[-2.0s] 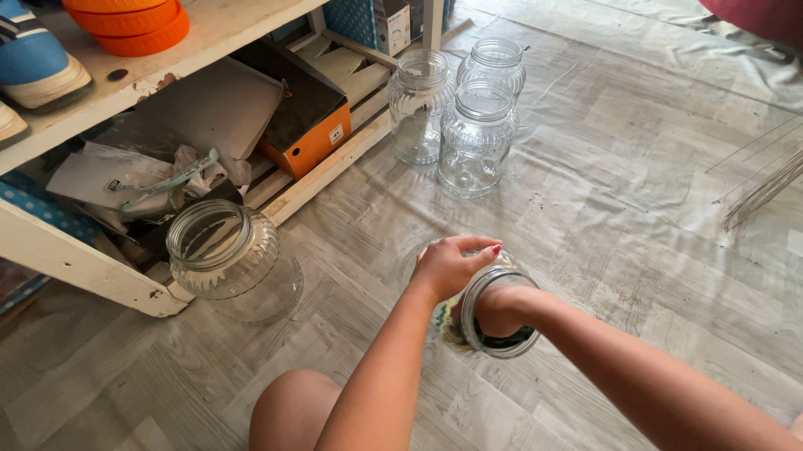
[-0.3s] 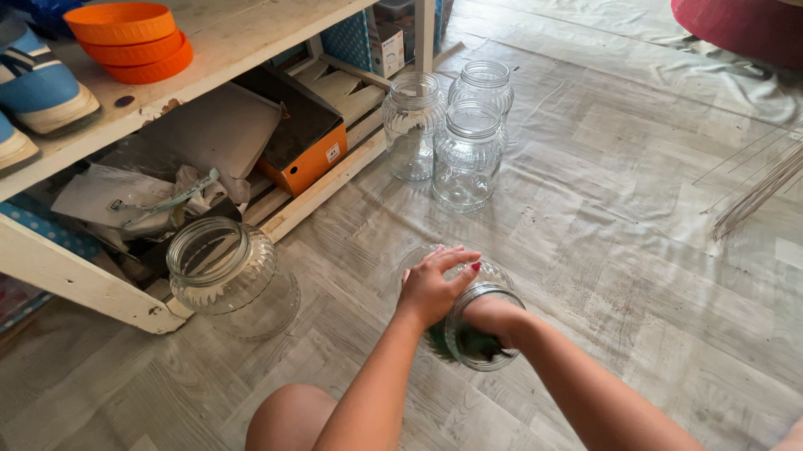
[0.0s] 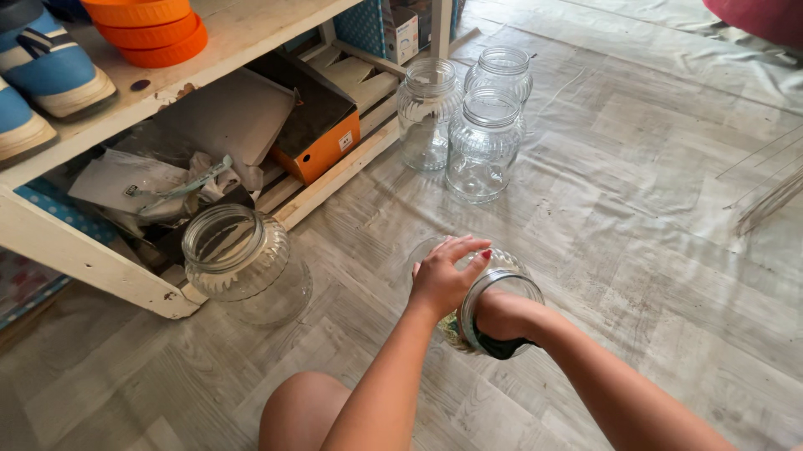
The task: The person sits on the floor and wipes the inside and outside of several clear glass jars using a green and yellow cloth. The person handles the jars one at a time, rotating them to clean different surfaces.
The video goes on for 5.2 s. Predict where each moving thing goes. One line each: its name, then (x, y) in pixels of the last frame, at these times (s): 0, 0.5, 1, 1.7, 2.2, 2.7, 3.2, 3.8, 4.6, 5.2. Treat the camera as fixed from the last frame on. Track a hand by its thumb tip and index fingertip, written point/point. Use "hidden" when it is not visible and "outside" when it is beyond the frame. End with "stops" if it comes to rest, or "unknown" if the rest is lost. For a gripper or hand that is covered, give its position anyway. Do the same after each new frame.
green and yellow cloth: (477, 336) (496, 337) (501, 340) (497, 341) (496, 339) (498, 339) (497, 340) (495, 340) (455, 329) (480, 303)
left hand: (488, 258)/(487, 244) (512, 262)/(507, 250) (511, 260)/(506, 250) (513, 259)/(507, 250) (518, 261)/(512, 253) (517, 261)/(512, 252) (516, 261)/(511, 252) (513, 261)/(508, 251) (502, 256)/(498, 248) (491, 247)/(490, 240)
right hand: (465, 323)/(459, 322) (484, 309)/(470, 312) (481, 320)/(471, 323) (484, 325)/(473, 329) (488, 321)/(480, 326) (487, 322)/(476, 323) (486, 323)/(478, 326) (483, 312)/(473, 316) (463, 326)/(444, 307) (474, 251)/(461, 263)

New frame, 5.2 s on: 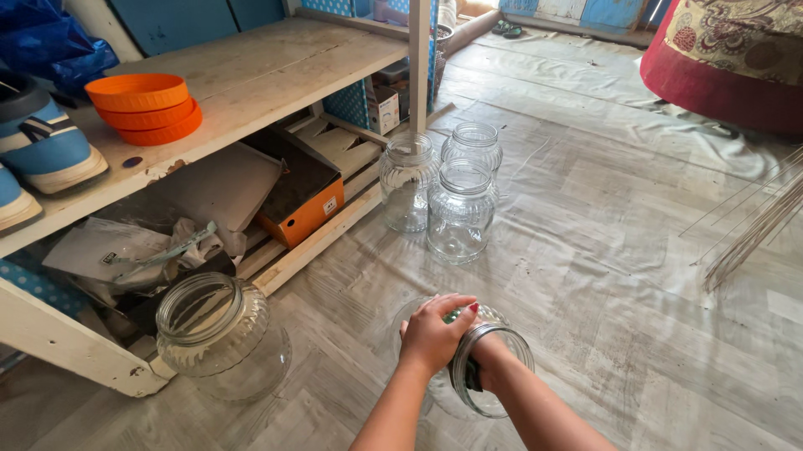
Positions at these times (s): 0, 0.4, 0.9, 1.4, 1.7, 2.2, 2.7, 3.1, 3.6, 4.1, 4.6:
clear ribbed glass jar: (459, 353) (463, 358) (465, 357) (468, 352) (472, 361) (473, 361) (472, 360) (472, 355) (477, 355) (464, 366) (474, 360)
green and yellow cloth: (467, 366) (451, 356) (414, 318) (419, 321) (422, 322) (423, 345) (476, 401) (480, 401) (479, 410) (497, 377) (497, 377)
left hand: (473, 309)/(472, 301) (475, 311)/(473, 304) (489, 315)/(486, 307) (490, 313)/(487, 307) (508, 330)/(503, 320) (509, 327)/(504, 319) (507, 323)/(501, 316) (501, 317)/(495, 310) (516, 324)/(507, 312) (471, 321)/(466, 312) (495, 316)/(489, 314)
right hand: (457, 311)/(446, 324) (467, 308)/(444, 317) (429, 350)/(416, 322) (451, 346)/(435, 323) (428, 351)/(421, 321) (434, 365)/(427, 344) (450, 370)/(443, 367) (471, 381)/(461, 381) (473, 420)/(451, 372) (494, 357)/(471, 340) (487, 359)/(475, 363)

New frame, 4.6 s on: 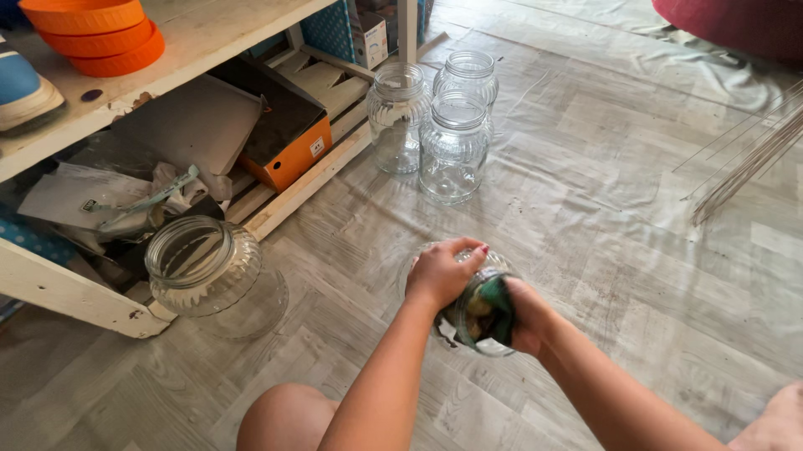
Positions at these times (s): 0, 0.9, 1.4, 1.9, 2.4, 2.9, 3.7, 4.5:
green and yellow cloth: (484, 308) hidden hidden (420, 271) (460, 341) (483, 333) (475, 334) (479, 326)
left hand: (484, 250)/(478, 248) (502, 253)/(495, 252) (511, 254)/(504, 253) (514, 255)/(506, 254) (510, 255)/(504, 253) (496, 245)/(489, 244) (505, 248)/(497, 246) (510, 249)/(500, 248)
right hand: (474, 292)/(463, 296) (446, 298)/(435, 278) (441, 301)/(433, 282) (443, 304)/(434, 288) (439, 323)/(425, 303) (457, 319)/(442, 304) (458, 312)/(452, 304) (477, 308)/(459, 309)

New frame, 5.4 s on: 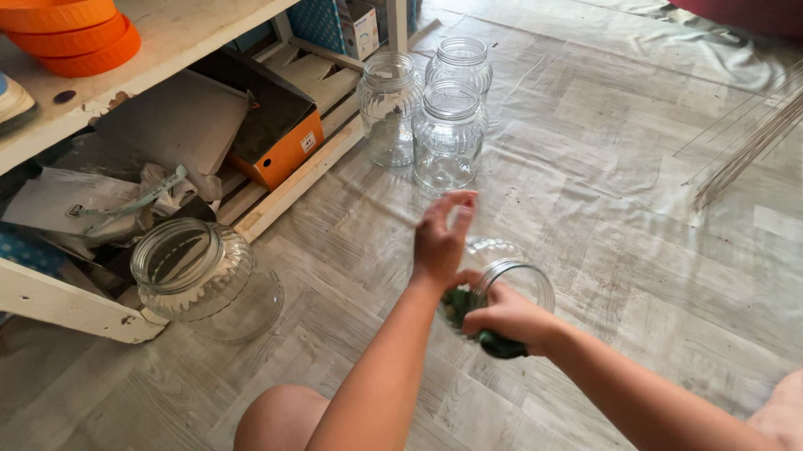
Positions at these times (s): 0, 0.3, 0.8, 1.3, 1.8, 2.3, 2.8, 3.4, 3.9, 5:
clear ribbed glass jar: (489, 288) (469, 283) (482, 280) (485, 282) (488, 284) (486, 281) (487, 279) stops
green and yellow cloth: (482, 324) (499, 295) (509, 325) (466, 299) (433, 279) (433, 258) (474, 323) (532, 275) (513, 327) (497, 312)
left hand: (478, 212)/(480, 201) (474, 245)/(478, 237) (496, 228)/(506, 231) (515, 237)/(516, 237) (516, 240)/(519, 239) (511, 236)/(518, 235) (512, 234)/(516, 233) (517, 234)/(521, 234) (517, 237)/(523, 237) (487, 214)/(486, 208)
right hand: (466, 324)/(449, 287) (490, 255)/(476, 252) (486, 312)/(483, 312) (457, 283)/(445, 275) (460, 256)/(441, 248) (469, 251)/(452, 247) (467, 266)/(449, 259) (471, 269)/(461, 271) (486, 312)/(486, 314) (482, 301)/(465, 274)

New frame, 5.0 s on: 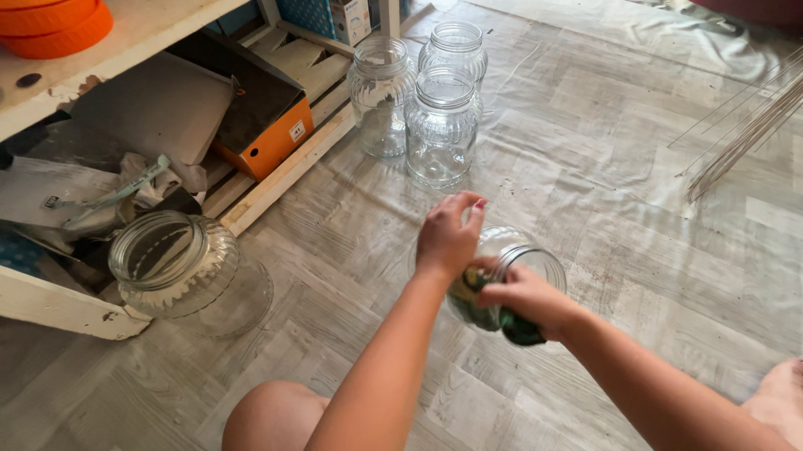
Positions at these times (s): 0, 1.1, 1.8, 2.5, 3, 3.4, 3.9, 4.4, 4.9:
clear ribbed glass jar: (489, 277) (485, 273) (491, 276) (484, 267) (448, 254) (427, 256) (409, 250) (403, 255) (430, 265)
green and yellow cloth: (494, 309) (502, 326) (511, 330) (493, 273) (495, 258) (465, 272) (471, 274) (543, 261) (429, 253)
left hand: (484, 208)/(483, 202) (486, 227)/(491, 222) (509, 233)/(509, 228) (467, 220)/(470, 208) (497, 207)/(472, 238) (495, 226)/(470, 250) (455, 210)/(438, 232) (439, 222)/(425, 241) (390, 216)/(404, 236)
right hand: (479, 298)/(461, 271) (471, 333)/(465, 308) (498, 363)/(470, 315) (486, 329)/(485, 294) (459, 292)/(459, 264) (479, 290)/(441, 267) (509, 307)/(478, 284) (551, 265)/(550, 231) (436, 267)/(440, 234)

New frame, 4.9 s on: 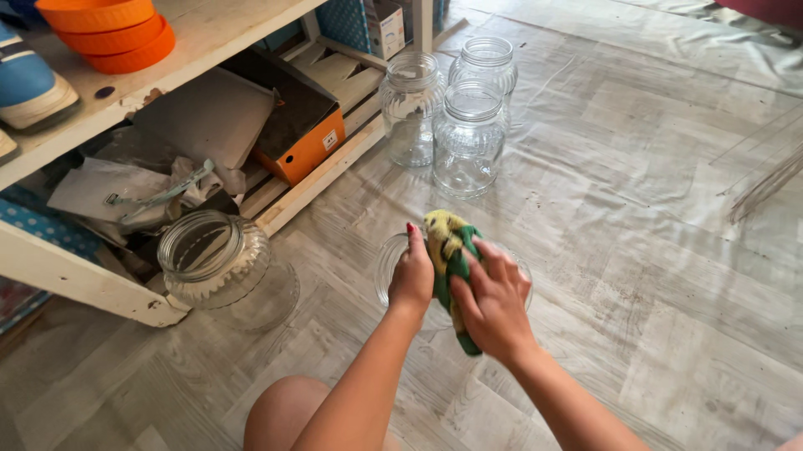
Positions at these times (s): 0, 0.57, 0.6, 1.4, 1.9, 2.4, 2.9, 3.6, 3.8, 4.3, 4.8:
clear ribbed glass jar: (453, 277) (464, 280) (465, 280) (477, 289) (494, 278) (469, 292) (469, 295) (486, 292) (476, 288) (476, 284) (469, 276)
green and yellow cloth: (452, 266) (476, 274) (477, 273) (481, 253) (535, 273) (472, 229) (455, 234) (474, 232) (523, 260) (480, 237) (510, 288)
left hand: (415, 227)/(429, 247) (427, 221)/(444, 253) (426, 221)/(444, 252) (462, 237)/(463, 256) (491, 224)/(497, 260) (452, 235)/(465, 275) (447, 241)/(460, 279) (477, 242)/(480, 279) (479, 244)/(487, 284) (454, 227)/(479, 263) (450, 223)/(476, 256)
right hand: (457, 279)/(463, 247) (447, 305)/(464, 273) (446, 309)/(463, 278) (498, 255)/(499, 238) (531, 286)/(539, 262) (486, 233)/(483, 232) (470, 233)/(465, 233) (490, 245)/(487, 237) (533, 254)/(519, 264) (486, 241)/(487, 228) (472, 311)/(490, 282)

